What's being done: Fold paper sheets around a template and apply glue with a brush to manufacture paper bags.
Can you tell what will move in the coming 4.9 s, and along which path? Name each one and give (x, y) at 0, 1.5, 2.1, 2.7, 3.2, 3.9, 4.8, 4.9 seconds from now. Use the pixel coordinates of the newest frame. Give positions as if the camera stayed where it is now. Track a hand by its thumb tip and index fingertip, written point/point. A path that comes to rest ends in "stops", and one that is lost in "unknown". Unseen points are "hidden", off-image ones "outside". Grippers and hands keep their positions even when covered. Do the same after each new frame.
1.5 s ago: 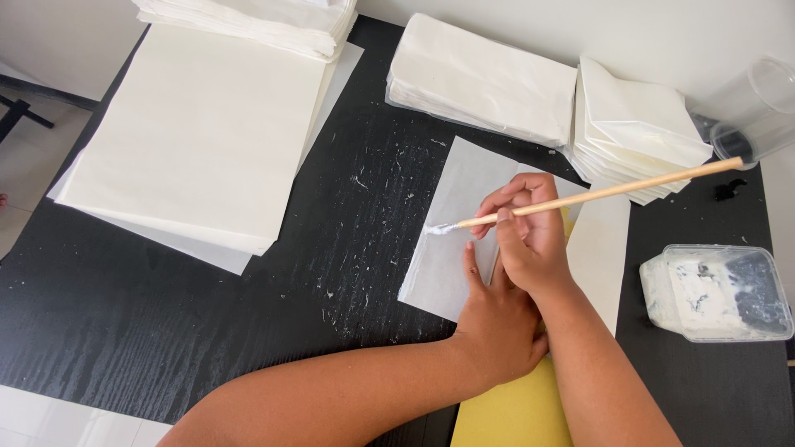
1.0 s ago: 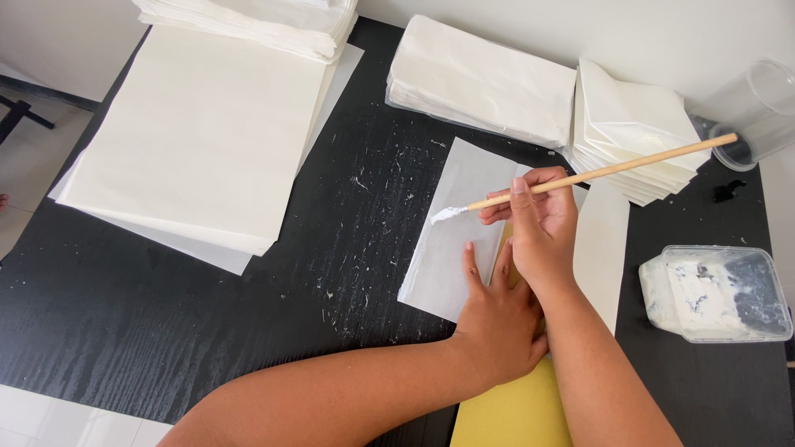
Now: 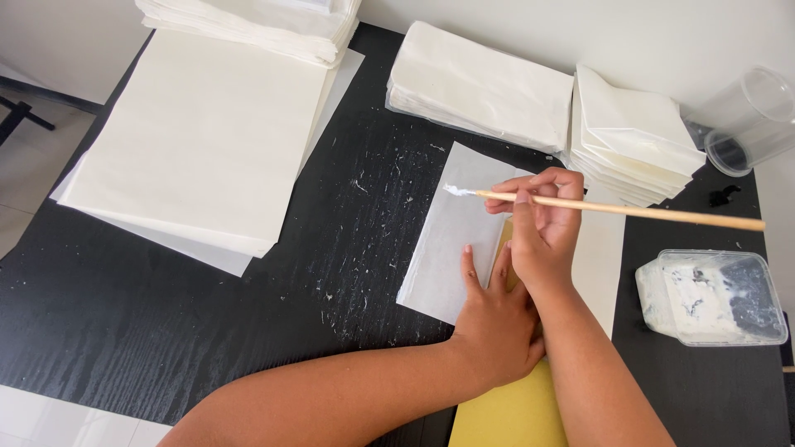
wooden glue brush: (604, 207) (589, 164) (552, 137) (562, 133) (594, 149) (575, 195) (594, 140) (596, 140)
right hand: (519, 189)/(531, 186) (513, 178)/(529, 170) (500, 155)/(513, 142) (503, 150)/(519, 141) (515, 162)/(532, 141) (495, 188)/(494, 171) (513, 147)/(526, 143) (515, 150)/(528, 144)

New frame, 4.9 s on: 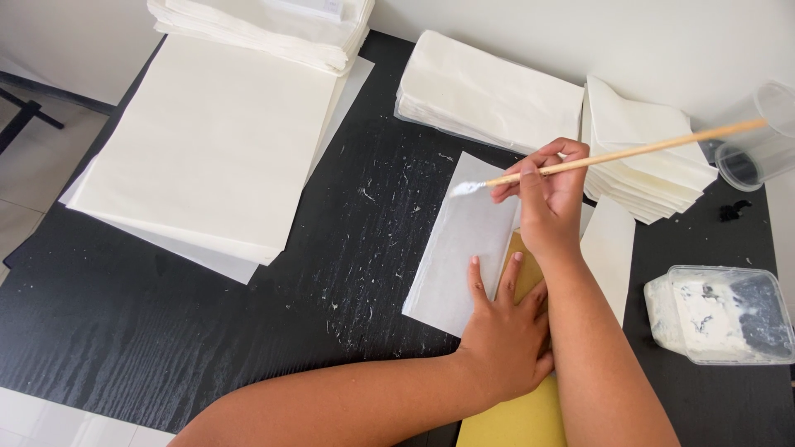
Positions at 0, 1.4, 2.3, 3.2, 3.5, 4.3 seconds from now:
right hand: (525, 163)/(538, 158) (523, 152)/(532, 155) (523, 157)/(534, 152) (511, 178)/(523, 166) (517, 170)/(525, 163) (527, 153)/(533, 151)

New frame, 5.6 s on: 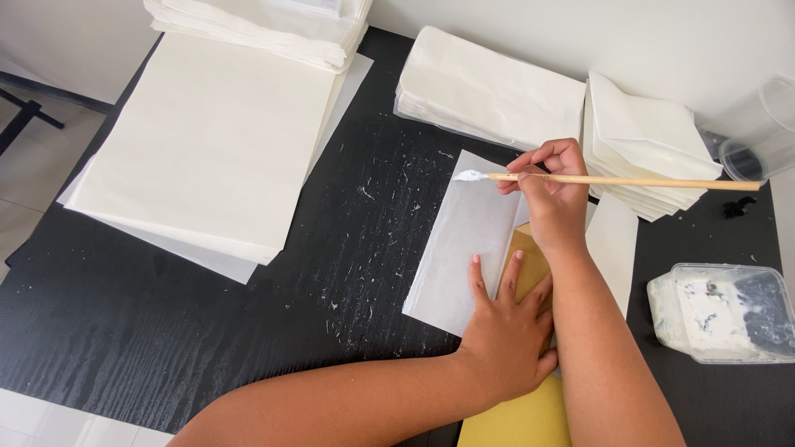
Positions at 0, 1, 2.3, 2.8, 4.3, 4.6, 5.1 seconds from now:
wooden glue brush: (606, 180) (601, 183) (592, 188) (648, 164) outside outside outside
right hand: (524, 171)/(535, 165) (521, 174)/(527, 165) (520, 162)/(528, 156) (559, 146)/(573, 137) outside outside outside

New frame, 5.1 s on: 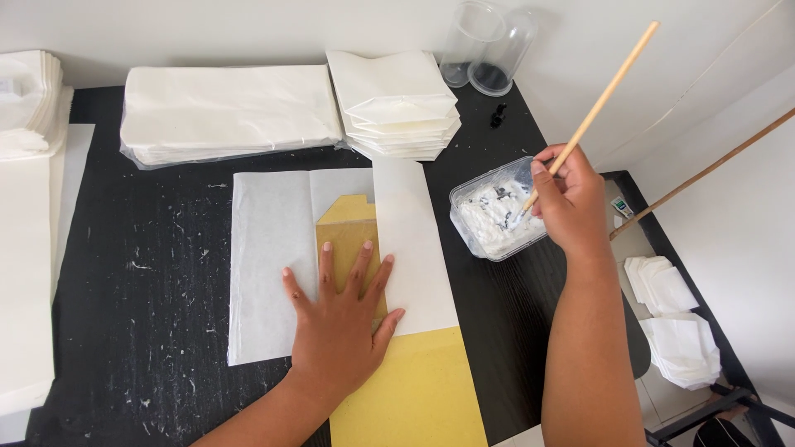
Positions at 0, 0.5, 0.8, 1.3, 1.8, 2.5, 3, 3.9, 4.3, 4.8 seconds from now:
wooden glue brush: (586, 123) (594, 124) (603, 123) (614, 124) (625, 153) (310, 120) (312, 140) (306, 137) (310, 140) (310, 148)
right hand: (540, 163)/(538, 164) (544, 162)/(544, 162) (547, 162)/(547, 164) (554, 159)/(554, 158) (573, 160)/(578, 147) (275, 154)/(277, 141) (279, 164)/(276, 152) (276, 164)/(276, 151) (279, 159)/(278, 149) (272, 153)/(277, 145)

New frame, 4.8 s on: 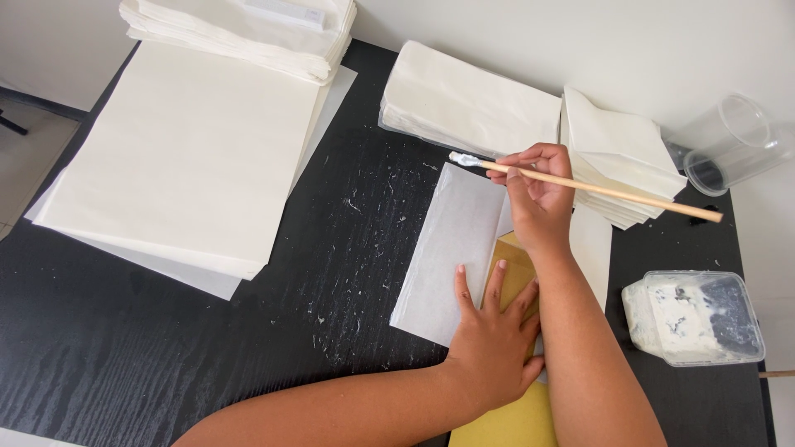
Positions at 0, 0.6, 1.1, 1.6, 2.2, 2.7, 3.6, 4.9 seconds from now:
wooden glue brush: (585, 187) (583, 182) (580, 186) (567, 185) outside outside outside outside
left hand: (547, 357)/(549, 298) (548, 358)/(548, 300) (548, 358)/(547, 299) (549, 359)/(549, 298) (553, 364)/(554, 304) (548, 361)/(554, 306) (552, 364)/(547, 307) (479, 171)/(459, 163)
right hand: (510, 167)/(520, 162) (504, 182)/(512, 174) (497, 186)/(502, 180) (486, 200)/(486, 198) (693, 204)/(727, 187) (756, 332)/(763, 351) (557, 289)/(577, 250) (545, 281)/(564, 247)

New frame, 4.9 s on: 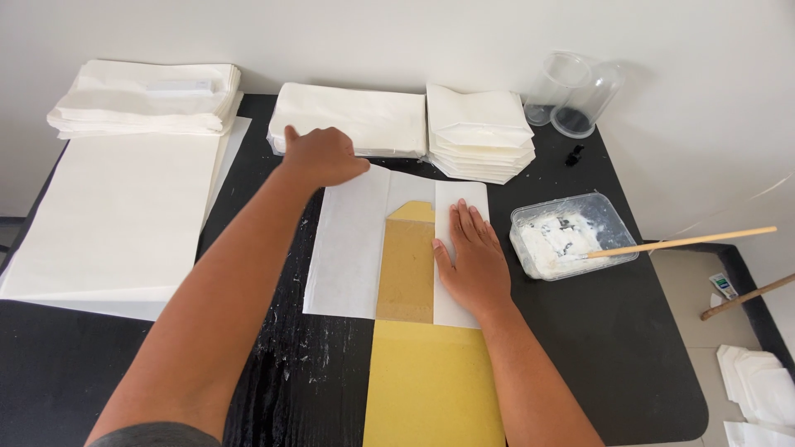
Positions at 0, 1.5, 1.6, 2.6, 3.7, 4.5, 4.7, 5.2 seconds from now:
white paper sheet: (400, 246) (425, 243) (426, 244) (434, 245) (439, 247) (436, 250) (434, 249) (410, 258)
left hand: (357, 167)/(348, 166) (381, 294)/(384, 258) (384, 289)/(390, 250) (412, 312)/(436, 278) (433, 356)/(443, 305) (458, 217)/(454, 189) (461, 231)/(454, 197) (412, 373)/(424, 312)
right hand: (437, 242)/(451, 210) (448, 241)/(450, 210) (449, 241)/(451, 209) (464, 253)/(455, 208) (469, 245)/(467, 204) (470, 244)/(466, 208) (472, 245)/(466, 208) (465, 240)/(463, 203)

